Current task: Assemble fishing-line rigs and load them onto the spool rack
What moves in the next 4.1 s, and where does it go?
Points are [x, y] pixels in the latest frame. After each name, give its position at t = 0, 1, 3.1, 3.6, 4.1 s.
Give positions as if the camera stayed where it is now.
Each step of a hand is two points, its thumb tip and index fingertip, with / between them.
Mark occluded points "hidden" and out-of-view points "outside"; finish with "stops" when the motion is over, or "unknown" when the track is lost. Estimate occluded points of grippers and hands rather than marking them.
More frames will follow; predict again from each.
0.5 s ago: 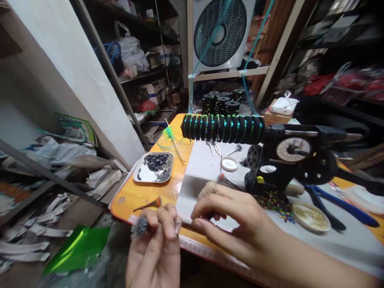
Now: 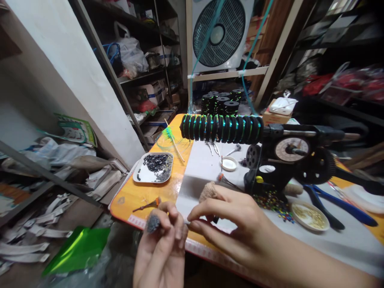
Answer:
bunch of gray line stoppers: [152, 223] [149, 252] hidden hidden hidden
left hand: [180, 224]/[168, 230] [179, 236]/[165, 255] unknown
right hand: [197, 221]/[190, 226] [198, 231]/[198, 234] [206, 260]/[226, 266] [193, 283]/[197, 276] [228, 217]/[240, 233]

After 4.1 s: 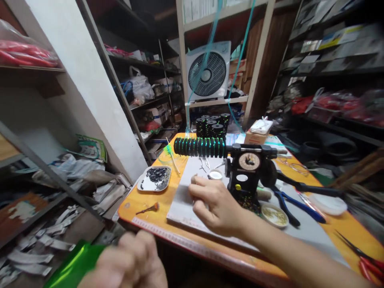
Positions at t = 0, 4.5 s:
right hand: [195, 199]/[201, 208] [190, 218]/[188, 224]

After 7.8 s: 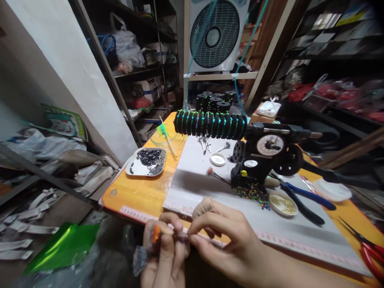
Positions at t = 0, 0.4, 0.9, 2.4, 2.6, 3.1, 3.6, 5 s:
bunch of gray line stoppers: [140, 259] [98, 250] [140, 203] [173, 226] [160, 230] [164, 221] [166, 226] hidden
bunch of orange line stoppers: [156, 234] [117, 219] [154, 198] stops
left hand: [168, 233]/[171, 248] [134, 211]/[131, 222] [146, 204]/[145, 196] [184, 226]/[184, 239] [173, 226]/[173, 246] [173, 221]/[178, 236] [175, 224]/[179, 242] [162, 161]/[159, 162]
right hand: [195, 237]/[190, 241] [203, 222]/[202, 227] [198, 221]/[195, 225] [201, 228]/[197, 229] [202, 227]/[196, 230] [200, 230]/[195, 232] [201, 229]/[197, 233] [202, 217]/[203, 226]

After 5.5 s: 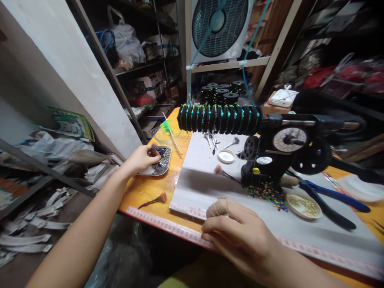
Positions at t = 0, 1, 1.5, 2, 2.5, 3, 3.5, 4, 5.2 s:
bunch of gray line stoppers: hidden [176, 217] [173, 226] [172, 251] [162, 239] [165, 247] [156, 246] [195, 225] [173, 241]
left hand: [163, 156]/[160, 157] [205, 221]/[199, 225] [207, 227]/[199, 230] [205, 232]/[202, 240] [188, 235]/[193, 241] [197, 234]/[194, 231] [191, 226]/[187, 218] [206, 224]/[207, 228] [184, 233]/[182, 239]
right hand: [211, 229]/[205, 236] [217, 230]/[226, 238] [222, 234]/[230, 245] [212, 227]/[208, 231] [213, 241]/[206, 244] [231, 169]/[218, 165] [210, 244]/[200, 246] [208, 225]/[202, 227] [207, 238]/[200, 240]

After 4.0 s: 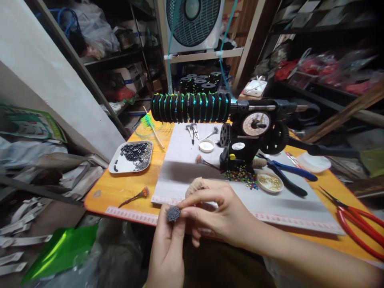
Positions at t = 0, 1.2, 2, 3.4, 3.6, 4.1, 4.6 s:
bunch of gray line stoppers: [173, 214] [149, 233] [160, 226] [164, 226] [172, 234] [148, 227] [157, 230]
bunch of orange line stoppers: [142, 194] [142, 194] [142, 194] [176, 210] [179, 216] [158, 215] [168, 214]
left hand: [183, 211]/[186, 215] [160, 223]/[160, 229] [169, 217]/[174, 224] [178, 210]/[179, 208] [183, 215]/[183, 218] [173, 211]/[175, 228] [178, 211]/[179, 227]
right hand: [183, 211]/[178, 214] [183, 224]/[177, 226] [183, 218]/[179, 221] [186, 207]/[181, 205] [188, 210]/[184, 212] [189, 199]/[187, 206] [189, 205]/[188, 211]

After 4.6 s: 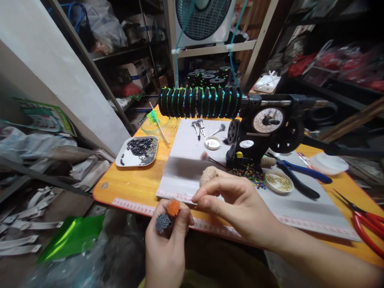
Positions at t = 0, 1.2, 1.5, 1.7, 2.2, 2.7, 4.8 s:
bunch of gray line stoppers: [163, 222] [138, 231] [80, 223] [110, 195] [109, 191] [181, 205] hidden
bunch of orange line stoppers: [173, 208] [150, 219] [88, 216] [121, 184] [139, 179] stops
left hand: [184, 205]/[184, 221] [166, 213]/[169, 227] [110, 205]/[113, 221] [128, 185]/[124, 186] [129, 192]/[137, 188] [188, 204]/[192, 218] unknown
right hand: [195, 199]/[194, 205] [192, 224]/[191, 229] [199, 211]/[196, 217] [198, 211]/[195, 218] [191, 205]/[187, 209] [191, 204]/[186, 205] [201, 202]/[193, 207]

